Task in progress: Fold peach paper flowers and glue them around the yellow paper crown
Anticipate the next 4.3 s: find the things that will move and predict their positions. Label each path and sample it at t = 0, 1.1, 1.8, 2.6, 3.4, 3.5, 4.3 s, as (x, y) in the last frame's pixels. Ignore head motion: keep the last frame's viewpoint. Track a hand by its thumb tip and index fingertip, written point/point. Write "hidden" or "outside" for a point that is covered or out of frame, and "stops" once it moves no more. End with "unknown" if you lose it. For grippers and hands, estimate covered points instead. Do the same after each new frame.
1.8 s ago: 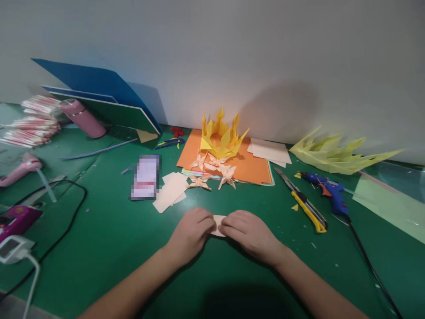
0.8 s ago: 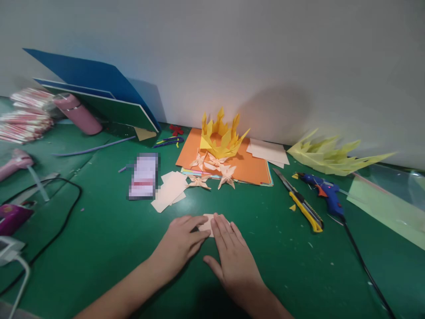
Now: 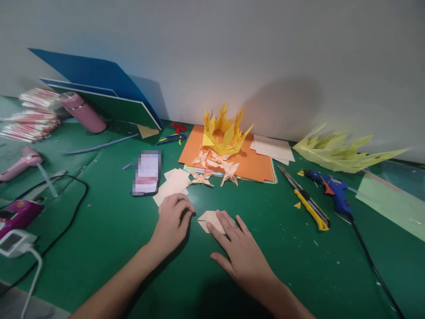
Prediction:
left hand: (188, 210)/(193, 213) (216, 235)/(210, 232) (211, 220)/(211, 224) (209, 221)/(206, 225) (209, 220)/(204, 227) stops
right hand: (213, 250)/(205, 225) (229, 233)/(220, 230) (226, 221)/(224, 228) stops

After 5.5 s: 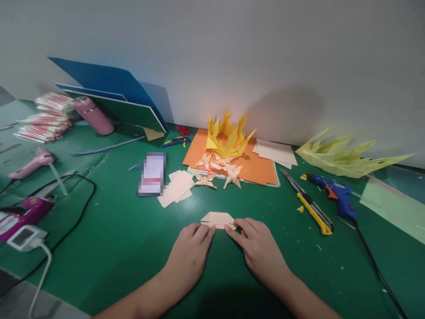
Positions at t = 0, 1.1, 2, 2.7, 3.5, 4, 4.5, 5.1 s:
folded peach paper piece: (218, 221) (223, 223) (219, 223) (218, 223) (217, 224) (220, 222) (224, 205) (227, 201)
left hand: (205, 242)/(219, 229) (217, 221)/(218, 222) (213, 223)/(213, 227) (211, 223)/(212, 228) (211, 228)/(212, 224) (218, 223)/(213, 228) (221, 204)/(222, 212) (227, 205)/(224, 215)
right hand: (244, 235)/(225, 228) (226, 215)/(223, 219) (228, 228)/(220, 223) (227, 228)/(220, 223) (228, 234)/(221, 223) (224, 230)/(219, 223) (228, 199)/(222, 195) (223, 204)/(221, 203)

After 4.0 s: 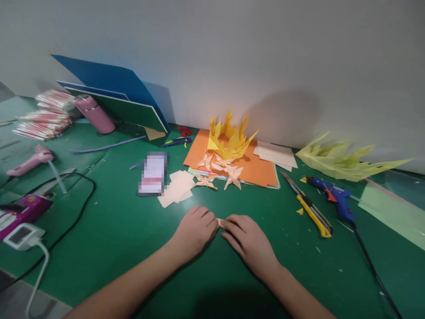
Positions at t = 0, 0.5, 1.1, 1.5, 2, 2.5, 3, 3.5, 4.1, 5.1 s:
folded peach paper piece: (220, 222) (224, 206) (228, 202) (223, 205) (225, 206) (225, 211) (221, 205) (223, 207) (222, 210) (222, 212)
left hand: (217, 223)/(212, 228) (221, 205)/(222, 213) (228, 206)/(224, 215) (229, 208)/(223, 218) (229, 211)/(227, 217) (231, 229)/(233, 215) (222, 200)/(216, 207) (222, 201)/(216, 211) (225, 203)/(218, 210) (224, 204)/(219, 212)
right hand: (224, 231)/(219, 224) (228, 200)/(222, 196) (223, 204)/(221, 204) (224, 203)/(222, 209) (227, 203)/(224, 203) (228, 201)/(226, 202) (225, 203)/(221, 196) (223, 207)/(225, 202) (221, 211)/(222, 207) (221, 211)/(223, 209)

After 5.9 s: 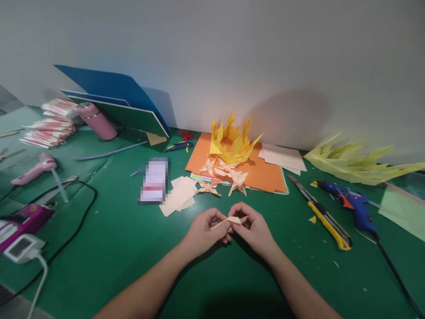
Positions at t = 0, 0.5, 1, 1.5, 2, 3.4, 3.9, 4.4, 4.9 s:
folded peach paper piece: (229, 222) (223, 214) (222, 212) (222, 214) (216, 211) (213, 205) (214, 207) (214, 205) (217, 214)
left hand: (236, 222)/(226, 225) (227, 209)/(219, 217) (227, 209)/(220, 217) (227, 214)/(220, 218) (225, 209)/(215, 208) (215, 203)/(215, 201) (217, 204)/(217, 202) (218, 202)/(217, 204) (222, 213)/(219, 211)
right hand: (228, 221)/(231, 219) (227, 218)/(231, 216) (228, 218)/(227, 222) (227, 218)/(226, 225) (228, 220)/(223, 217) (217, 227)/(213, 208) (218, 226)/(215, 209) (231, 217)/(228, 212) (228, 217)/(219, 216)

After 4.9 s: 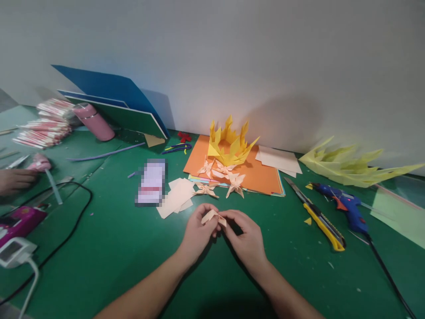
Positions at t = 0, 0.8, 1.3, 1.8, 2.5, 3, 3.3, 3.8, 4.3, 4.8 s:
left hand: (220, 216)/(216, 213) (224, 216)/(221, 212) (224, 218)/(218, 213) (227, 221)/(221, 216) (223, 219)/(220, 215) (222, 218)/(219, 215) (226, 218)/(219, 216) (226, 219)/(221, 217) (233, 222)/(226, 219) (229, 221)/(220, 218)
right hand: (225, 219)/(217, 218) (225, 218)/(221, 216) (224, 221)/(220, 220) (225, 220)/(226, 225) (226, 219)/(225, 220) (228, 219)/(227, 223) (228, 221)/(223, 221) (228, 221)/(228, 227) (233, 214)/(232, 217) (226, 218)/(225, 210)

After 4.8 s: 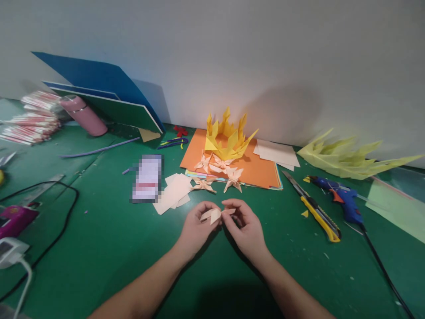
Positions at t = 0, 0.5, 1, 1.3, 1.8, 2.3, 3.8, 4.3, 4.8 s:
left hand: (226, 216)/(217, 213) (221, 214)/(210, 203) (222, 212)/(208, 198) (223, 211)/(209, 197) (220, 208)/(205, 201) (218, 212)/(222, 209) (217, 205)/(202, 205) (219, 208)/(202, 206) (226, 213)/(217, 211)
right hand: (223, 214)/(222, 205) (220, 218)/(220, 211) (223, 217)/(220, 215) (226, 215)/(222, 217) (222, 211)/(224, 213) (221, 213)/(232, 211) (215, 217)/(223, 237) (211, 224)/(225, 242) (223, 211)/(224, 199)

